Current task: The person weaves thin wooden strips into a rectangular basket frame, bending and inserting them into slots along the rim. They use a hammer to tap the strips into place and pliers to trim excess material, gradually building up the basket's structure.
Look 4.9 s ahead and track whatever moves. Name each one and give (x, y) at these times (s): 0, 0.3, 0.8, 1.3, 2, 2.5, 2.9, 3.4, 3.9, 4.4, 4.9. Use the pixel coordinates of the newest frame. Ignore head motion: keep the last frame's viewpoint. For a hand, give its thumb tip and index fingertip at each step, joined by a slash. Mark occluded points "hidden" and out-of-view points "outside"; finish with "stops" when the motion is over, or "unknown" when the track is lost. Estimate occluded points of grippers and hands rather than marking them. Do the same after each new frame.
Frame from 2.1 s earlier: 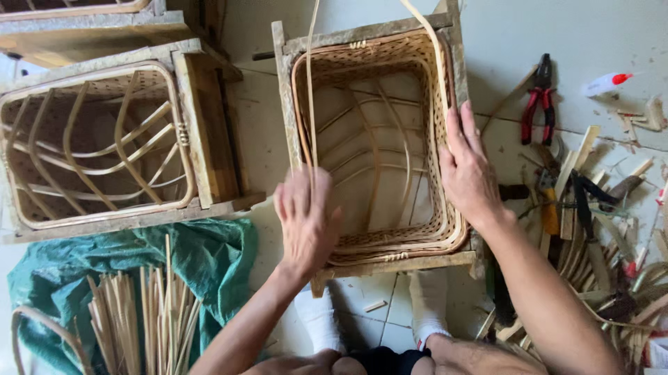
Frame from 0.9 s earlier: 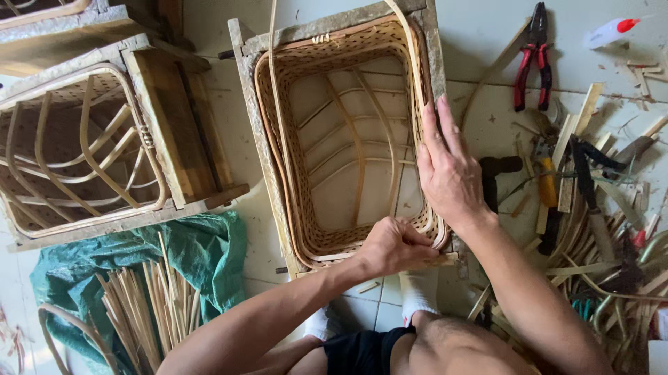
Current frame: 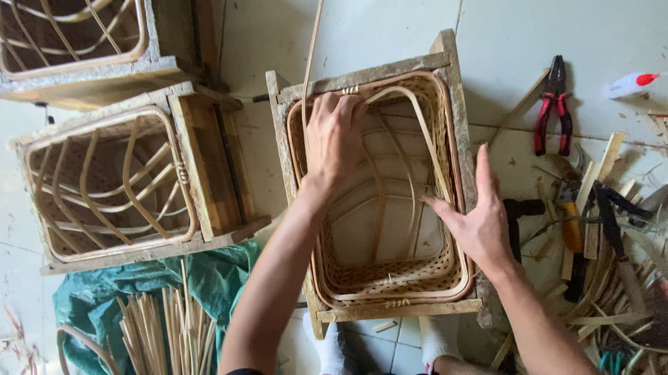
thin rattan rim strip: (423, 123) (428, 112) (431, 109) (427, 98) (422, 89) (449, 121) (446, 105) (441, 102) (441, 105) (439, 90) (445, 93)
left hand: (361, 100)/(358, 97) (370, 99)/(371, 94) (395, 114)/(379, 55) (400, 99)/(378, 52) (400, 94)/(377, 73) (344, 102)/(291, 68) (306, 134)/(284, 92) (306, 132)/(284, 91) (304, 130)/(284, 93) (302, 140)/(280, 102) (319, 131)/(267, 110)
right hand: (434, 199)/(484, 144) (426, 173)/(463, 127) (433, 135)/(457, 102) (430, 115)/(451, 90) (428, 102)/(442, 82) (358, 287)/(355, 271) (344, 301)/(343, 291) (342, 301)/(346, 294) (371, 314)/(367, 274) (333, 103)/(312, 70) (337, 100)/(349, 105)

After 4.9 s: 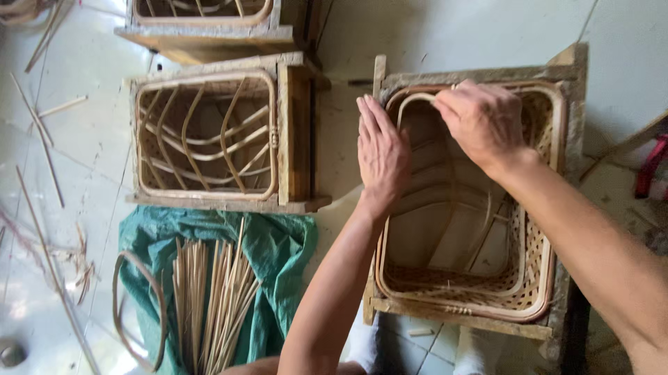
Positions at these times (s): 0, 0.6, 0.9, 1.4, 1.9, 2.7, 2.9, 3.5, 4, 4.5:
thin rattan rim strip: (557, 120) (556, 107) (550, 104) (546, 106) (484, 93) (483, 98) (538, 106) (531, 104) stops
yellow and black pruning shears: (642, 256) (642, 256) (642, 256) (642, 256) (642, 256) (642, 256) (642, 256) (642, 256) (642, 256) outside
black-handled knife: hidden hidden hidden hidden hidden hidden hidden (655, 284) outside outside
left hand: (406, 127)/(367, 95) (394, 102)/(376, 98) (391, 99)/(374, 98) (384, 96)/(372, 85) (388, 112)/(369, 100) (444, 102)/(453, 96) (434, 110)/(459, 95) (448, 102)/(452, 100) (442, 99)/(451, 102) (441, 103)/(449, 98)
right hand: (435, 101)/(445, 109) (416, 86)/(411, 75) (407, 88)/(404, 71) (371, 225)/(393, 227) (495, 95)/(499, 94) (507, 106)/(512, 92) outside (652, 308)/outside (663, 287)/outside (658, 294)/outside

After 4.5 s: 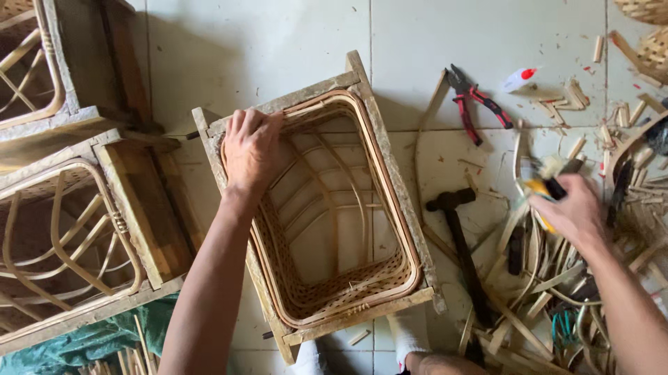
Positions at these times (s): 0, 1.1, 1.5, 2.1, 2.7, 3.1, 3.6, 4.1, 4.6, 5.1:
thin rattan rim strip: (350, 99) (350, 100) (343, 98) (335, 99) (338, 98) (336, 99) (335, 103) (342, 100) stops
yellow and black pruning shears: (540, 185) hidden hidden (331, 183) (324, 169) (317, 157) (315, 160) (479, 133) (457, 151) (457, 151)
left hand: (276, 125)/(280, 118) (272, 129)/(285, 111) (273, 128)/(283, 111) (273, 135)/(278, 112) (273, 133)/(279, 108) (272, 133)/(278, 109) (277, 139)/(277, 113) (271, 137)/(286, 106) (282, 132)/(286, 117) (288, 135)/(278, 126)
right hand: (528, 205)/(560, 179) (596, 186)/(574, 176) (539, 195)/(528, 181) (322, 201)/(321, 185) (311, 185)/(323, 184) (304, 173)/(313, 166) (303, 173)/(309, 164) (445, 140)/(462, 133) (446, 140)/(458, 116) (291, 111)/(297, 120)

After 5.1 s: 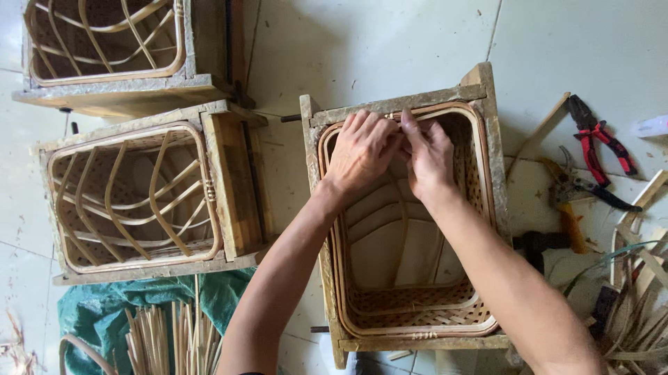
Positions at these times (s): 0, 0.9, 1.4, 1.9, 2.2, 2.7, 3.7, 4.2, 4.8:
thin rattan rim strip: (470, 112) (459, 110) (461, 111) (462, 112) (463, 111) (460, 116) (448, 115) (457, 110) (439, 107)
woven basket in wooden mold: (405, 221) (405, 221) (405, 221) (405, 221) (405, 221) (404, 221) (417, 228) stops
dark claw hammer: (534, 255) (534, 255) (534, 255) (534, 255) (534, 255) (534, 255) (534, 255) (534, 255) (606, 286)
left hand: (400, 136)/(393, 125) (394, 148)/(403, 134) (399, 149)/(407, 135) (403, 148)/(402, 135) (403, 147)/(395, 137) (405, 143)/(401, 141) (397, 153)/(388, 151) (395, 149)/(391, 144) (389, 146)/(383, 141)
right hand: (410, 113)/(409, 122) (412, 127)/(412, 127) (416, 127)/(419, 127) (412, 127)/(415, 126) (412, 128)/(413, 132) (477, 250)/(514, 221) (522, 350)/(493, 316) (596, 294)/(595, 285) (598, 293)/(610, 293)

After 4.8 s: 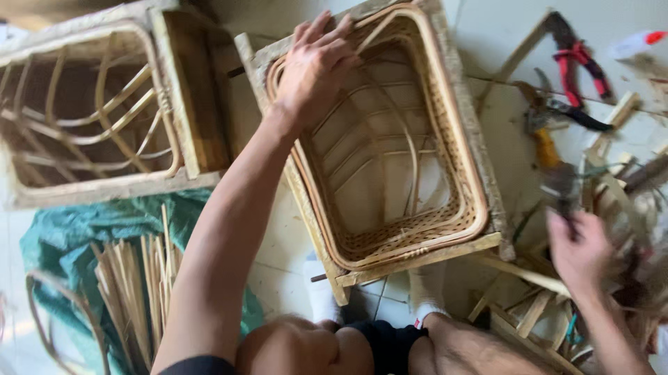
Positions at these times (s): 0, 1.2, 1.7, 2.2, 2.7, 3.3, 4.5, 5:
thin rattan rim strip: (409, 11) (418, 5) (424, 6) (442, 46) (412, 13) (408, 22) (393, 25) (397, 20)
dark claw hammer: (566, 208) (540, 217) (491, 205) (392, 225) (405, 237) (522, 59) (529, 176) (528, 177)
left hand: (356, 61)/(349, 56) (366, 59)/(357, 56) (367, 58)/(355, 55) (364, 53)/(355, 50) (361, 57)/(356, 50) (353, 72)/(351, 67) (338, 93)/(342, 79) (334, 96)/(353, 64)
right hand: (559, 221)/(570, 221) (559, 248)/(558, 211) (522, 235)/(520, 201) (397, 245)/(392, 219) (427, 252)/(422, 228) (523, 85)/(508, 87) (548, 181)/(548, 168) (473, 173)/(466, 160)

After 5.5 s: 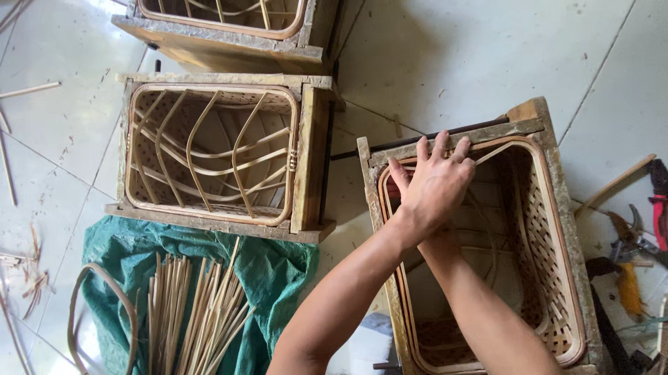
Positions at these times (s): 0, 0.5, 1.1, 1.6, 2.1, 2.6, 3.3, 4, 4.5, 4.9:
thin rattan rim strip: (524, 143) (530, 140) (519, 151) (514, 155) (525, 151) (518, 156) (522, 158) (531, 159) (526, 154) (524, 153)
yellow and black pruning shears: (629, 248) (629, 248) (629, 248) (629, 248) (629, 248) (629, 248) (629, 248) (611, 264) (496, 238) (469, 218)
left hand: (458, 181)/(461, 170) (459, 181)/(469, 165) (459, 177)/(457, 170) (457, 178)/(461, 174) (456, 179)/(456, 175) (459, 187)/(450, 182) (463, 185)/(466, 178) (451, 175)/(463, 167) (449, 174)/(456, 165) (450, 174)/(455, 164)
right hand: (390, 166)/(421, 143) (396, 168)/(427, 150) (385, 246)/(379, 240) (387, 251)/(380, 248) (444, 209)/(440, 200) (469, 166)/(464, 172) (502, 179)/(503, 205) (598, 292)/(641, 269) (478, 267)/(473, 248) (451, 242)/(457, 212)

